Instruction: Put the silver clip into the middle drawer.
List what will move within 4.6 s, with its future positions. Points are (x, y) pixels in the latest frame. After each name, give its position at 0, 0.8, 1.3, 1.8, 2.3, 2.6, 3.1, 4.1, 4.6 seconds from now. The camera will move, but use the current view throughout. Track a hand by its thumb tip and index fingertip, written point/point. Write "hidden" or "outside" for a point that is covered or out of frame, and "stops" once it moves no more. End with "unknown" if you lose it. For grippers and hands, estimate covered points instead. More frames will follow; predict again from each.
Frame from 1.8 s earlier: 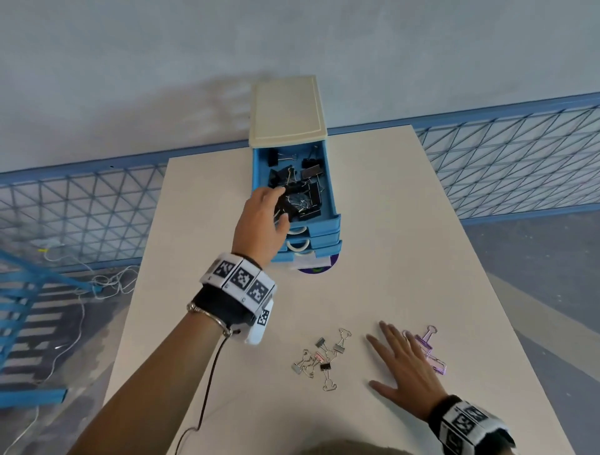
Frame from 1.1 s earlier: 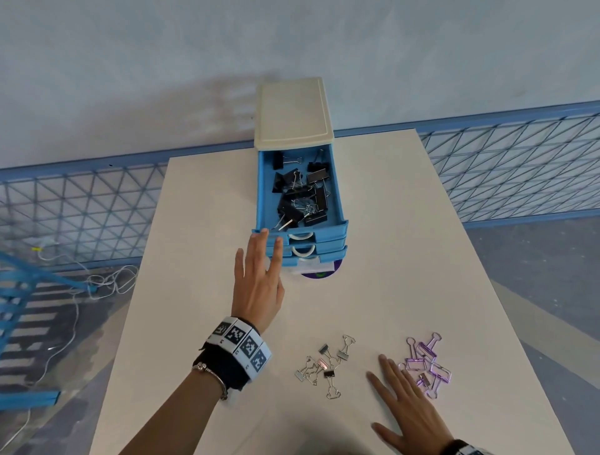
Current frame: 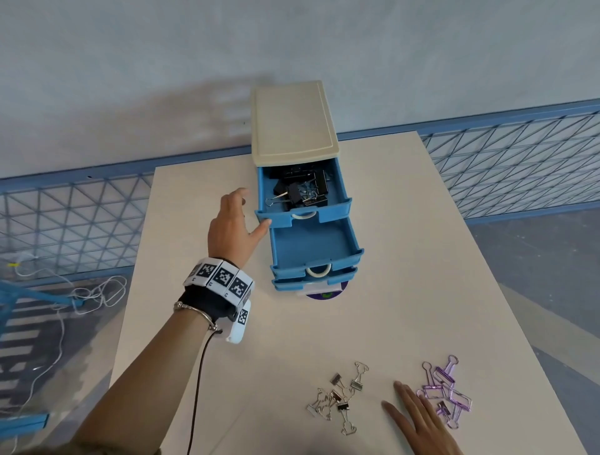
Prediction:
blue top drawer: (303, 192) (297, 172) stops
silver binder clip: (316, 405) (316, 405) (316, 405) (316, 405) hidden hidden hidden (295, 223) (290, 219)
pair of silver binder clips: (349, 381) (349, 381) (349, 381) (349, 381) (347, 381) (352, 381) (339, 372) (328, 209) (317, 204)
left hand: (268, 221)/(248, 194) (271, 173)/(253, 169) (246, 229)/(250, 219) (304, 407)/(310, 381) (336, 422)/(327, 385) (320, 408)/(326, 388) (308, 414)/(305, 388) (299, 249)/(297, 237) (311, 410)/(322, 386)
right hand: (378, 447)/(381, 386) (383, 424)/(378, 391) outside/(385, 403) (369, 441)/(371, 399) (357, 398)/(352, 378) (359, 397)/(360, 382) (335, 391)/(339, 374) (327, 235)/(329, 217) (350, 379)/(343, 365)

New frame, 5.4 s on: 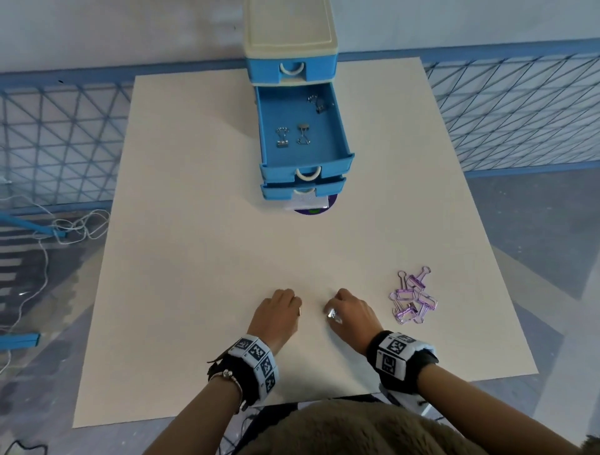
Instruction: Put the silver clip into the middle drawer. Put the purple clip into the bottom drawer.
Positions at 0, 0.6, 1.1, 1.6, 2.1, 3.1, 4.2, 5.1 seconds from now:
blue middle drawer: (302, 131) (302, 131) (301, 131) (303, 131) (298, 126) (293, 99) (294, 94) (294, 94)
silver binder clip: (299, 312) (290, 135) (290, 145) (290, 145) (290, 145) hidden hidden hidden
silver binder clip: (334, 315) (324, 138) (313, 144) stops
pair of purple binder clips: (411, 285) (411, 285) (411, 285) (411, 285) (411, 285) (411, 285) (411, 285) (342, 264)
bunch of purple binder clips: (422, 305) (422, 305) (422, 305) (422, 305) (422, 305) (422, 305) (422, 305) (375, 279)
left hand: (292, 341)/(296, 325) (293, 142)/(291, 129) (277, 178)/(274, 156) (267, 171)/(260, 162) (265, 158)/(251, 137) (263, 95)/(246, 80) (379, 281)/(390, 264) (353, 287)/(354, 264)
right hand: (332, 314)/(325, 310) (313, 135)/(311, 128) (344, 232)/(358, 206) (324, 318)/(331, 273) (325, 313)/(333, 270) (325, 301)/(332, 268) (407, 326)/(421, 300) (383, 279)/(376, 271)

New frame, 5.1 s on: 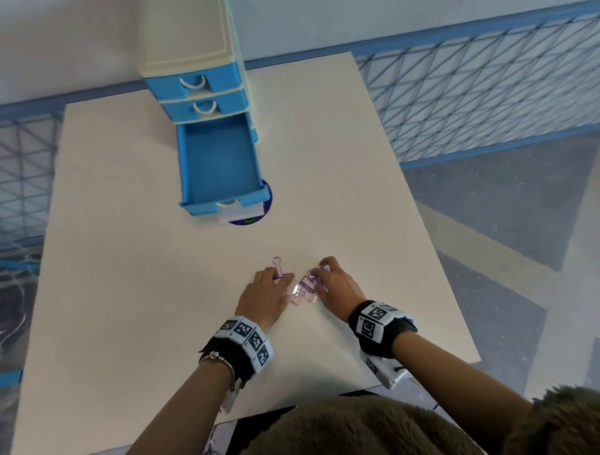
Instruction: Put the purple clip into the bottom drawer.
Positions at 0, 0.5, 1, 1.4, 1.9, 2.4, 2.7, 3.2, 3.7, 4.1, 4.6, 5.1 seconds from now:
blue middle drawer: (205, 107) (205, 107) (205, 107) (205, 107) (205, 107) (205, 107) (205, 107) (208, 106) (205, 118) (204, 130) stops
silver binder clip: (296, 293) (296, 293) (296, 293) (296, 293) (296, 293) (296, 293) (296, 293) (296, 293) (296, 293) (296, 293) (309, 294) (263, 214)
pair of purple binder clips: (278, 272) (250, 276) (236, 285) stops
bunch of purple binder clips: (309, 283) (304, 280) (315, 282) (331, 281) stops
left hand: (289, 294)/(291, 271) (250, 298)/(261, 281) (273, 311)/(279, 290) (268, 244)/(267, 235) (197, 143)/(189, 122) (204, 135)/(199, 106) (206, 144)/(206, 120) (208, 139)/(204, 109) (206, 159)/(206, 138) (211, 182)/(207, 157) (298, 311)/(306, 289) (241, 225)/(244, 216)
right hand: (317, 283)/(312, 275) (305, 277)/(302, 275) (316, 276)/(312, 274) (331, 274)/(329, 271) (325, 277)/(326, 269) (329, 283)/(328, 271) (326, 281)/(327, 267) (331, 287)/(334, 272) (335, 288)/(336, 272) (333, 292)/(339, 270) (335, 308)/(344, 281) (333, 308)/(340, 288)

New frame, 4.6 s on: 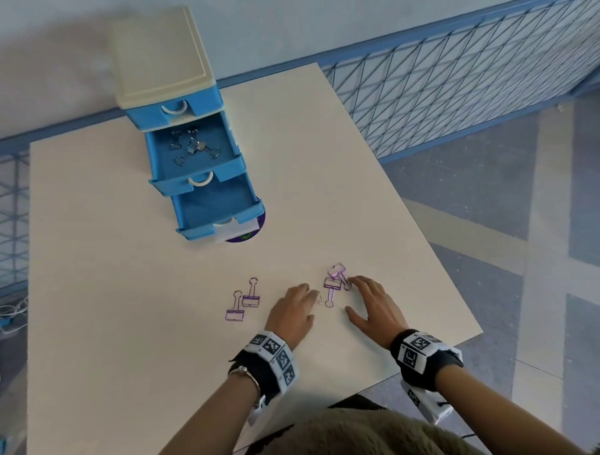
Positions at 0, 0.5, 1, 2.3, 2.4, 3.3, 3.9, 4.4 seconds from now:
blue middle drawer: (195, 155) (195, 155) (195, 155) (188, 128) stops
silver binder clip: (317, 298) (263, 228) (197, 141) hidden hidden hidden hidden hidden
pair of purple binder clips: (243, 302) (243, 302) (243, 302) (243, 302) (243, 302) (249, 297) (248, 302) (228, 306)
bunch of purple binder clips: (336, 281) (336, 281) (336, 281) (336, 281) (336, 281) (332, 294) (316, 305) (256, 237)
left hand: (309, 317)/(313, 294) (245, 242)/(247, 233) (181, 178)/(178, 173) (168, 133)/(151, 131) (161, 138)/(140, 135) (256, 313)/(250, 276) (234, 328)/(253, 299) (217, 331)/(228, 312)
right hand: (346, 307)/(349, 281) (345, 308)/(346, 287) (343, 307)/(344, 285) (333, 290)/(344, 268) (333, 288)/(344, 268) (330, 301)/(321, 285) (311, 315)/(304, 302) (238, 252)/(232, 236)

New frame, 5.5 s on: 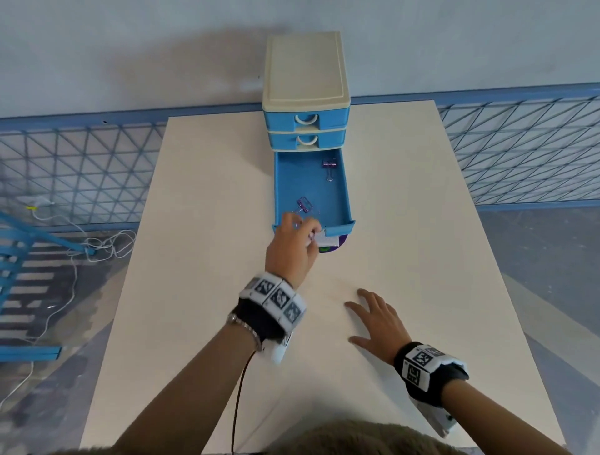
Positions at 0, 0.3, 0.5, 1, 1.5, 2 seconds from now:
blue bottom drawer: (312, 192) (312, 192) (312, 192) (312, 192) (310, 187) (309, 171)
pair of purple binder clips: (307, 232) (311, 198) (307, 210) stops
left hand: (313, 242)/(317, 230) (314, 211)/(321, 196) (307, 274)/(316, 262) (287, 373)/(279, 332) (291, 369)/(280, 327) (292, 367)/(283, 329)
right hand: (349, 344)/(348, 305) (352, 362)/(350, 317) (350, 310)/(352, 295) (346, 233)/(359, 223) (333, 218)/(347, 208) (326, 186)/(346, 169)

